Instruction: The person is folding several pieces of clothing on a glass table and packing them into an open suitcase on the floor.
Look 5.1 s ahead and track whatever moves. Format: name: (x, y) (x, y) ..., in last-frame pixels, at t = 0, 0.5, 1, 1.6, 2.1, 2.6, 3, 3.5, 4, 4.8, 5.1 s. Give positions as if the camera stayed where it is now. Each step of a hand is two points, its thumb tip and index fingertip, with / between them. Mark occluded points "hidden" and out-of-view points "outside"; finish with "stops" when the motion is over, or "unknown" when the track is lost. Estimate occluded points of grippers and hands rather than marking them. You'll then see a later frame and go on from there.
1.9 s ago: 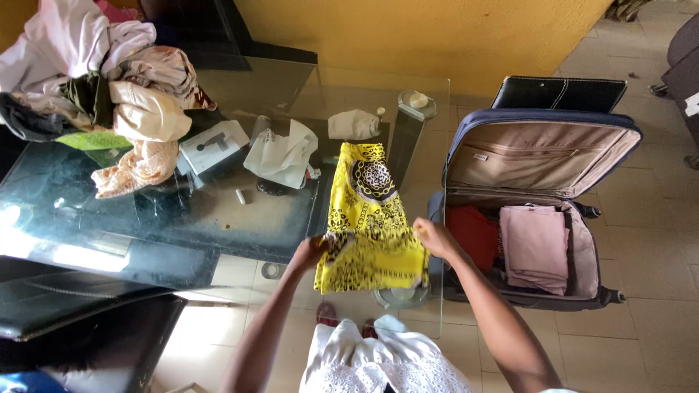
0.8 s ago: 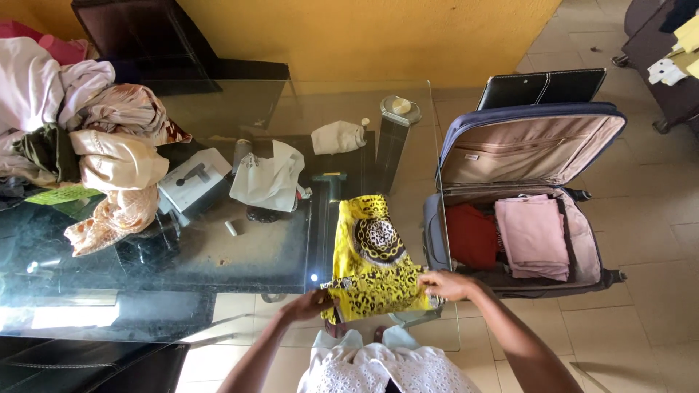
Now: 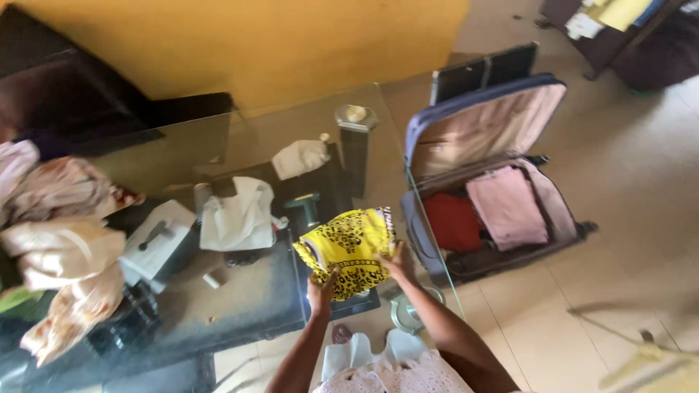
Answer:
yellow leopard-print garment: (347, 252) (371, 257) (485, 237) (508, 213) (530, 225) stops
olive green long-sleeved shirt: (7, 270) (7, 270) (7, 270) (7, 270) (7, 270) (7, 270) (7, 270) (7, 270) (7, 270) (61, 333) (180, 323)
left hand: (339, 268)/(328, 268) (349, 256)/(357, 253) (479, 217)/(477, 218) (514, 204)/(506, 183) (492, 188)/(474, 172) (370, 251)/(355, 242) (305, 323)/(295, 317) (246, 331)/(239, 327) (70, 284)/(47, 276) (82, 369)/(90, 342) (215, 341)/(227, 327)
right hand: (373, 253)/(394, 241) (412, 251)/(404, 246) (529, 249)/(522, 243) (514, 240)/(521, 236) (506, 211)/(504, 211) (409, 257)/(403, 255) (344, 311)/(340, 311) (290, 303)/(288, 303) (204, 307)/(206, 306) (144, 280)/(134, 291) (182, 294)/(175, 286)

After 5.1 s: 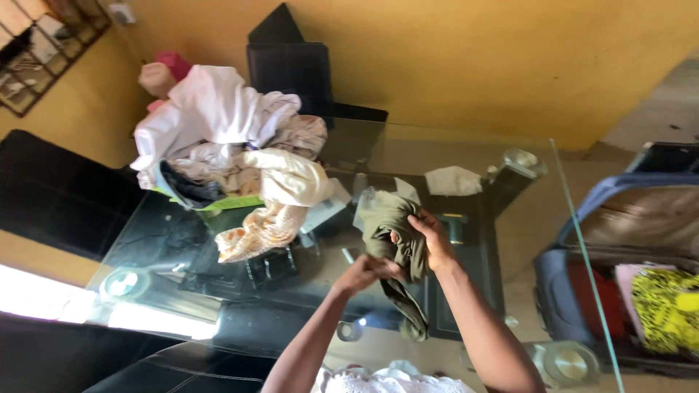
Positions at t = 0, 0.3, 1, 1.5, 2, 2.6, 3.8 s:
olive green long-sleeved shirt: (393, 242) (433, 257) (441, 255) (465, 275) (477, 288) (513, 278) (454, 366)
left hand: (393, 274)/(399, 269) (389, 236)/(407, 232) (390, 218)/(387, 209) (441, 251)/(442, 247) (472, 245)/(471, 247) (443, 237)/(447, 229) (449, 392)/(438, 381)
right hand: (409, 220)/(401, 212) (485, 232)/(487, 233) (534, 237)/(536, 237) (499, 246)/(471, 243) (503, 275)/(501, 269) (566, 251)/(570, 242) (478, 370)/(473, 355)

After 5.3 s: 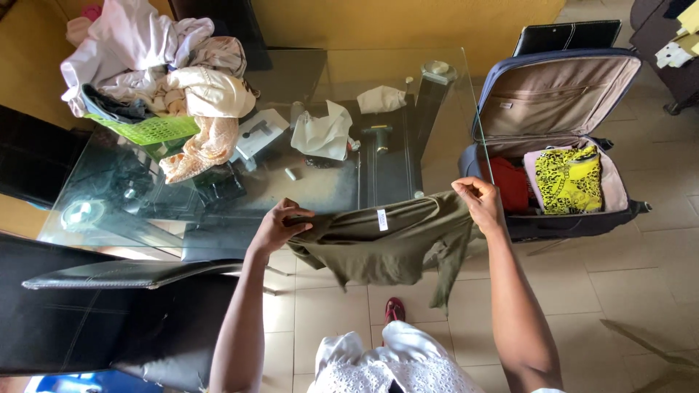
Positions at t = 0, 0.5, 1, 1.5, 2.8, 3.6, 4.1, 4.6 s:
olive green long-sleeved shirt: (382, 245) (392, 200) (398, 171) (385, 161) (390, 181) (407, 173) (410, 150) (410, 144)
left hand: (312, 225)/(311, 214) (315, 165)/(311, 161) (328, 103)/(321, 103) (339, 99)/(333, 102) (384, 186)/(379, 175) (409, 172)/(409, 165) (435, 129)/(436, 122) (440, 114)/(436, 104)
right hand: (455, 185)/(454, 185) (461, 164)/(462, 161) (448, 99)/(450, 100) (421, 97)/(425, 98) (440, 202)/(452, 206) (512, 172)/(515, 166) (539, 159)/(550, 155) (547, 182)/(552, 179)

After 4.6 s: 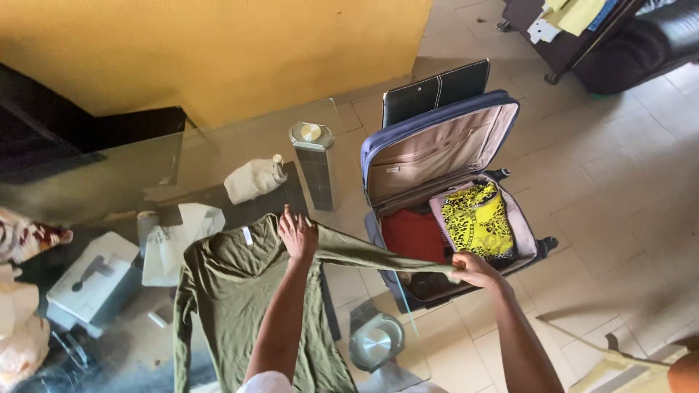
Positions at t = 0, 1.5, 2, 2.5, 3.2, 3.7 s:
olive green long-sleeved shirt: (265, 311) (271, 341) (262, 332) (260, 331) (261, 336) (265, 328)
left hand: (309, 223)/(300, 213) (355, 254)/(359, 238) (340, 239)/(333, 231) (342, 233)/(332, 228) (343, 230)/(336, 227) (312, 222)/(304, 216)
right hand: (452, 279)/(457, 274) (413, 275)/(416, 266) (430, 272)/(428, 260) (440, 277)/(438, 273) (420, 280)/(413, 281) (452, 274)/(455, 268)

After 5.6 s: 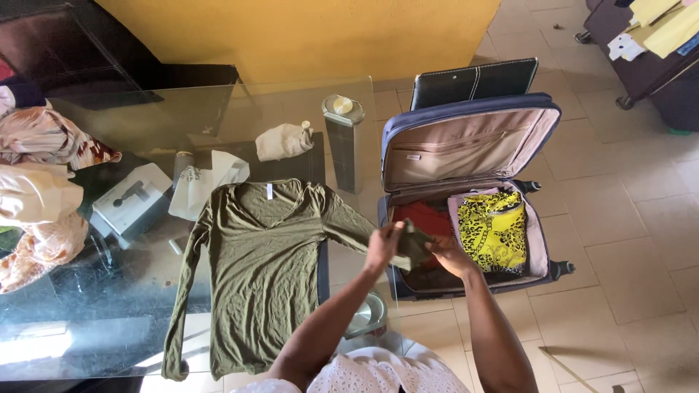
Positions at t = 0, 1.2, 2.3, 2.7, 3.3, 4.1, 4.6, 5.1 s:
left hand: (401, 223)/(403, 227) (351, 209)/(355, 220) (303, 265)/(296, 259) (190, 311)/(176, 311) (94, 332)/(84, 336) (67, 321)/(68, 325) (78, 328)/(70, 333) (55, 342)/(51, 337)
right hand: (427, 243)/(419, 244) (399, 240)/(395, 244) (343, 196)/(347, 184) (279, 227)/(281, 219) (232, 230)/(230, 213) (203, 241)/(224, 205) (198, 243)/(204, 230) (179, 264)/(190, 220)

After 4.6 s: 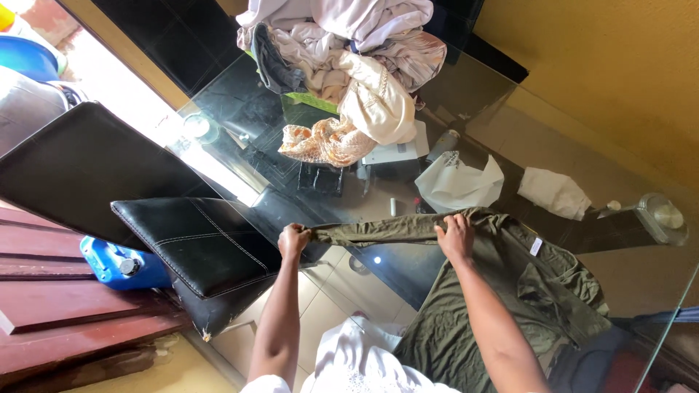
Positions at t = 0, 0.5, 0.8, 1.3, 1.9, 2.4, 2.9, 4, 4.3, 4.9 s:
olive green long-sleeved shirt: (497, 306) (498, 310) (496, 312) (499, 315) (505, 312) (499, 309) (497, 308) (486, 314) (476, 311) (471, 317)
left hand: (309, 225)/(299, 223) (293, 225)/(291, 218) (306, 228)/(293, 226) (296, 216)/(288, 215) (369, 197)/(363, 188) (290, 223)/(283, 214) (366, 223)/(361, 213) (427, 260)/(425, 244) (427, 284)/(424, 269) (417, 308)/(408, 305)
right hand: (434, 228)/(445, 220) (413, 235)/(446, 205) (389, 254)/(389, 243) (384, 257)/(386, 253) (389, 273)/(390, 267) (381, 249)/(381, 245) (395, 255)/(400, 249) (489, 246)/(478, 236) (498, 265)/(499, 257) (505, 336)/(526, 334)

